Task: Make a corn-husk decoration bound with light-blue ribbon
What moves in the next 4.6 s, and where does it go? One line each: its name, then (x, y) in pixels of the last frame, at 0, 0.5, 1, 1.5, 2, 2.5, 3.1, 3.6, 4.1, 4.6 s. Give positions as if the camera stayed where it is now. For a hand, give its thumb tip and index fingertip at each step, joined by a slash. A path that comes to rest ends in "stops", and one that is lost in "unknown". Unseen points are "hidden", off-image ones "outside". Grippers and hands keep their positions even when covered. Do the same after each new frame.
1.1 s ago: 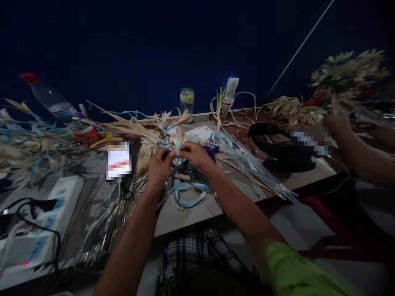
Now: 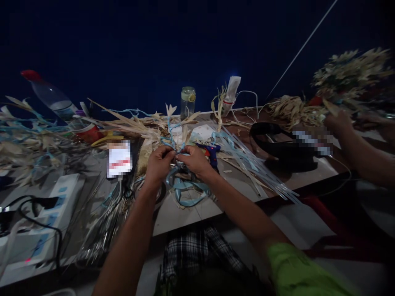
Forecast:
corn-husk flower sprig with blue-wrapped stem: (172, 138) (177, 138) (170, 139) (172, 138) (169, 141) (169, 141) (174, 140) (182, 138) (184, 137) (185, 142)
left hand: (174, 153)/(175, 155) (174, 156)/(179, 156) (173, 153)/(173, 155) (173, 154)/(172, 156) (172, 153)/(170, 154) (175, 154)/(172, 155) (174, 156)/(174, 158) (179, 157)/(179, 158) (179, 155)/(179, 154) (183, 158)/(182, 156)
right hand: (177, 155)/(177, 155) (180, 157)/(179, 158) (177, 159)/(175, 158) (190, 144)/(188, 139) (187, 143)/(188, 148) (184, 153)/(183, 154) (181, 157)/(185, 154) (188, 147)/(185, 146) stops

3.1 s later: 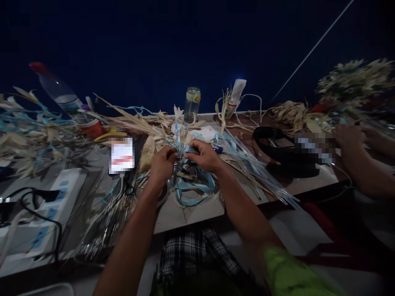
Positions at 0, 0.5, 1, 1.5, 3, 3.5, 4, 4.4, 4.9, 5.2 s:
corn-husk flower sprig with blue-wrapped stem: (178, 139) (187, 137) (188, 136) (189, 141) (182, 136) (164, 131) (170, 134) stops
left hand: (177, 154)/(177, 156) (182, 156)/(182, 157) (183, 154)/(183, 153) (186, 158)/(185, 156) (179, 153)/(178, 151) (172, 146)/(165, 147) (177, 151)/(172, 150) (177, 151)/(172, 151) (179, 151)/(172, 152) (180, 153)/(174, 152)
right hand: (184, 156)/(189, 153) (192, 147)/(189, 145) (194, 146)/(191, 145) (192, 147)/(189, 146) (200, 149)/(197, 145) (176, 151)/(172, 145) (177, 152)/(177, 152) (178, 152)/(181, 154) (180, 154)/(186, 156) (181, 155)/(186, 158)

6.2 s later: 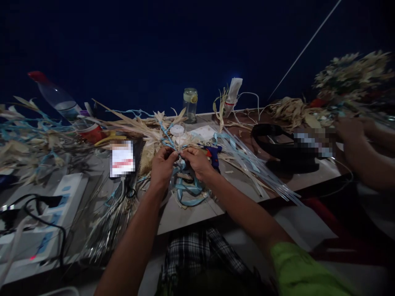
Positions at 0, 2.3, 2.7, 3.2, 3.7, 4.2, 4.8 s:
corn-husk flower sprig with blue-wrapped stem: (169, 138) (175, 145) (177, 145) (175, 148) (171, 141) (176, 139) (169, 138)
right hand: (180, 152)/(182, 157) (184, 159)/(182, 159) (182, 157)/(184, 156) (183, 161)/(185, 158) (180, 159)/(180, 160) (184, 149)/(184, 152) (181, 154)/(184, 154)

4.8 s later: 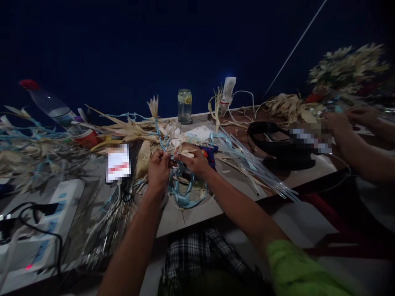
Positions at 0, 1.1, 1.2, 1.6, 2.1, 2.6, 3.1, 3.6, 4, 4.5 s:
corn-husk flower sprig with blue-wrapped stem: (163, 141) (169, 140) (166, 140) (174, 141) (167, 138) (162, 139) (163, 136) (163, 138) (166, 138) (171, 140)
right hand: (175, 157)/(178, 156) (174, 159)/(174, 156) (175, 161)/(174, 156) (186, 149)/(184, 143) (182, 147)/(183, 146) (181, 150)/(181, 147) (181, 153)/(173, 153) (175, 153)/(175, 157) (178, 159)/(182, 157) (178, 161)/(180, 158)

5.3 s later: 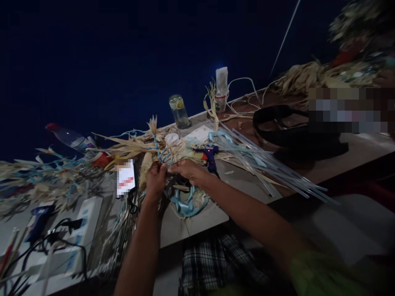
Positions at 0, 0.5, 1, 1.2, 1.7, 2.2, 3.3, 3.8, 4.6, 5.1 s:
corn-husk flower sprig with blue-wrapped stem: (162, 154) (156, 152) (153, 157) (153, 156) (158, 155) (161, 157) (159, 162) (147, 155) (160, 153) (161, 152)
light-blue ribbon: (187, 199) (187, 200) (186, 201) (185, 202) (184, 198) (187, 199) (183, 201) (182, 192) (182, 198) (185, 199)
right hand: (167, 171)/(173, 171) (169, 171)/(171, 173) (166, 176)/(175, 172) (165, 177)/(170, 172) (168, 172)/(172, 170) (174, 170)/(171, 169) (173, 167)/(170, 166) (175, 154)/(181, 157) (167, 167)/(172, 170) (169, 171)/(173, 170)

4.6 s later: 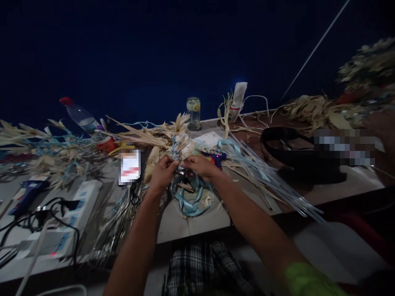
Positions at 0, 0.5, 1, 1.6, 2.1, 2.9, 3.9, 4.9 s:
corn-husk flower sprig with blue-wrapped stem: (175, 148) (175, 147) (173, 148) (173, 148) (176, 147) (170, 154) (166, 150) (171, 155)
left hand: (178, 162)/(174, 164) (180, 162)/(176, 165) (175, 158)/(175, 158) (178, 159)/(171, 157) (182, 161)/(179, 161) unknown

